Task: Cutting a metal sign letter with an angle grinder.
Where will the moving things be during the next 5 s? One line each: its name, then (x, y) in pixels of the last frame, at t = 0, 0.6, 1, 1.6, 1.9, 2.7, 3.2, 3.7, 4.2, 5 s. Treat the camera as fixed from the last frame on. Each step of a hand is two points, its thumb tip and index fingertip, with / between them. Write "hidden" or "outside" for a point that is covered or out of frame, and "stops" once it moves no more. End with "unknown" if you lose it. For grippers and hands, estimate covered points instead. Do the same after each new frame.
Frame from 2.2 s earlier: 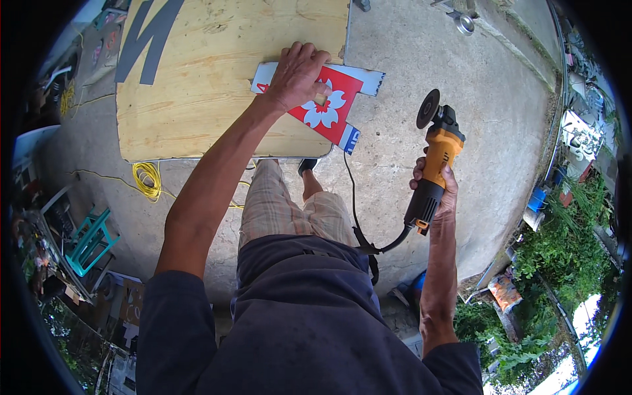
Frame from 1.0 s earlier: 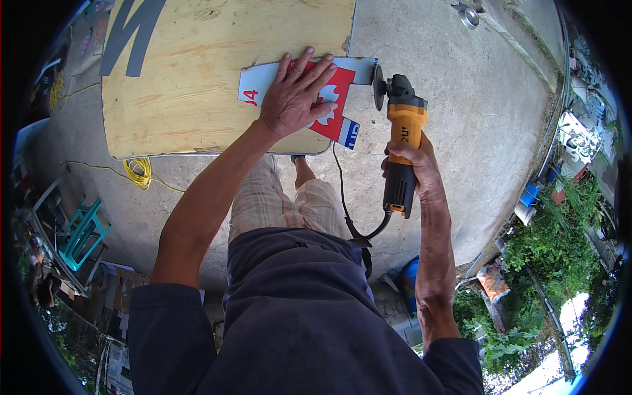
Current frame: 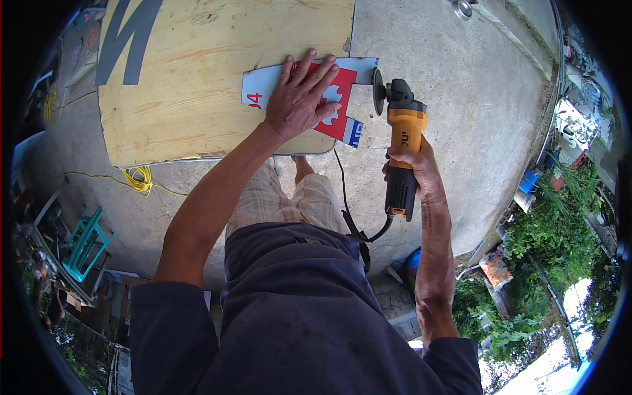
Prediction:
orange and black angle grinder: (404, 141) (403, 156) (409, 126) (398, 151) (399, 157) (407, 133) (403, 151) (409, 142) (404, 149) (421, 211)
left hand: (339, 105)/(338, 67) (339, 103)/(337, 66) (340, 106)/(337, 69) (339, 106)/(337, 70) (339, 107)/(337, 70) (339, 107)/(338, 71) (339, 106)/(337, 69) (339, 106)/(336, 69) (338, 106)/(335, 69) (357, 87)/(369, 54)
right hand: (391, 151)/(397, 136) (389, 168)/(396, 151) (389, 136)/(405, 122) (379, 160)/(395, 148) (382, 165)/(394, 152) (400, 136)/(398, 130) (396, 159)/(394, 151) (401, 147)/(399, 140) (397, 158)/(396, 149) (415, 216)/(412, 207)

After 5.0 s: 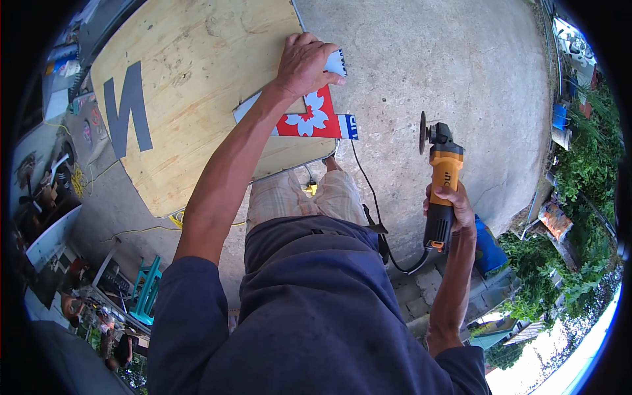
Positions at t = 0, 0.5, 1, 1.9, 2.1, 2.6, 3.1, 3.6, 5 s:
orange and black angle grinder: (444, 181) (443, 182) (432, 184) (406, 145) (413, 149) (416, 150) (410, 145) (423, 143) (452, 168)
left hand: (341, 82)/(337, 46) (339, 83)/(335, 49) (348, 81)/(349, 45) (310, 91)/(296, 65) stops
right hand: (438, 188)/(436, 179) (436, 190)/(435, 183) (420, 196)/(426, 177) (404, 166)/(414, 138) (410, 169)/(421, 141) (412, 170)/(423, 143) (406, 166)/(417, 139) (418, 167)/(423, 143) (442, 184)/(447, 166)

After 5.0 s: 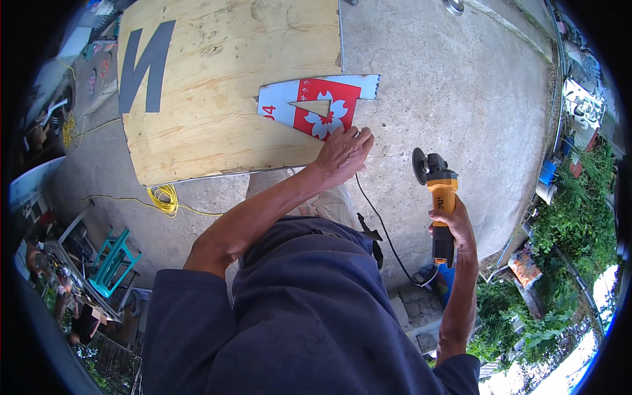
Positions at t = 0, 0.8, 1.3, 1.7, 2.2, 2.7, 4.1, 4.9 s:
orange and black angle grinder: (442, 200) (433, 217) (412, 241) (415, 211) (403, 132) (400, 127) (394, 189) (402, 208)
red and white metal letter A with flower print: (316, 108) (327, 118) (342, 118) (327, 117) stops
left hand: (364, 163)/(369, 134) (309, 164)/(305, 160) (280, 79)/(280, 64) (317, 104)/(335, 82) (320, 100)/(338, 80) (318, 108)/(340, 80) (321, 101)/(339, 80) (318, 126)/(339, 80)
right hand: (432, 213)/(438, 198) (423, 225)/(430, 210) (400, 247)/(408, 235) (400, 216)/(408, 205) (386, 143)/(397, 130) (383, 135)/(391, 125) (381, 200)/(388, 186) (387, 217)/(395, 202)

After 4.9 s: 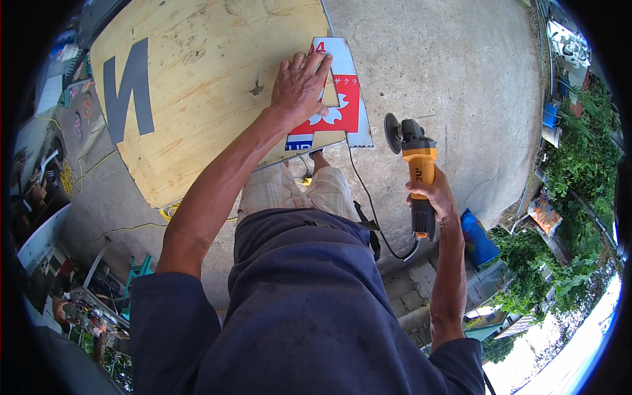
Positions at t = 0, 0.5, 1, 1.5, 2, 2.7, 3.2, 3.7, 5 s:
orange and black angle grinder: (421, 173) (408, 90) (407, 103) (408, 122) (411, 143) (411, 173) (412, 186) (422, 167) (404, 81)
right hand: (408, 184)/(412, 168) (399, 102)/(400, 94) (400, 113)/(400, 108) (402, 135)/(402, 130) (403, 155)/(405, 149) (404, 186)/(406, 176) (405, 201)/(406, 189) (414, 179)/(416, 169) (398, 92)/(398, 87)

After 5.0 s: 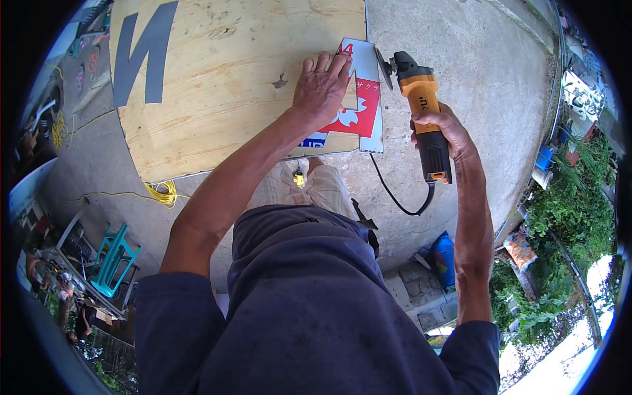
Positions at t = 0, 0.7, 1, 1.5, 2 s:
orange and black angle grinder: (423, 107) (417, 170) (414, 185) (424, 141) (420, 101)
right hand: (415, 116)/(414, 110) (409, 182)/(410, 171) (406, 197)/(407, 186) (412, 152)/(415, 139) (404, 113)/(417, 97)

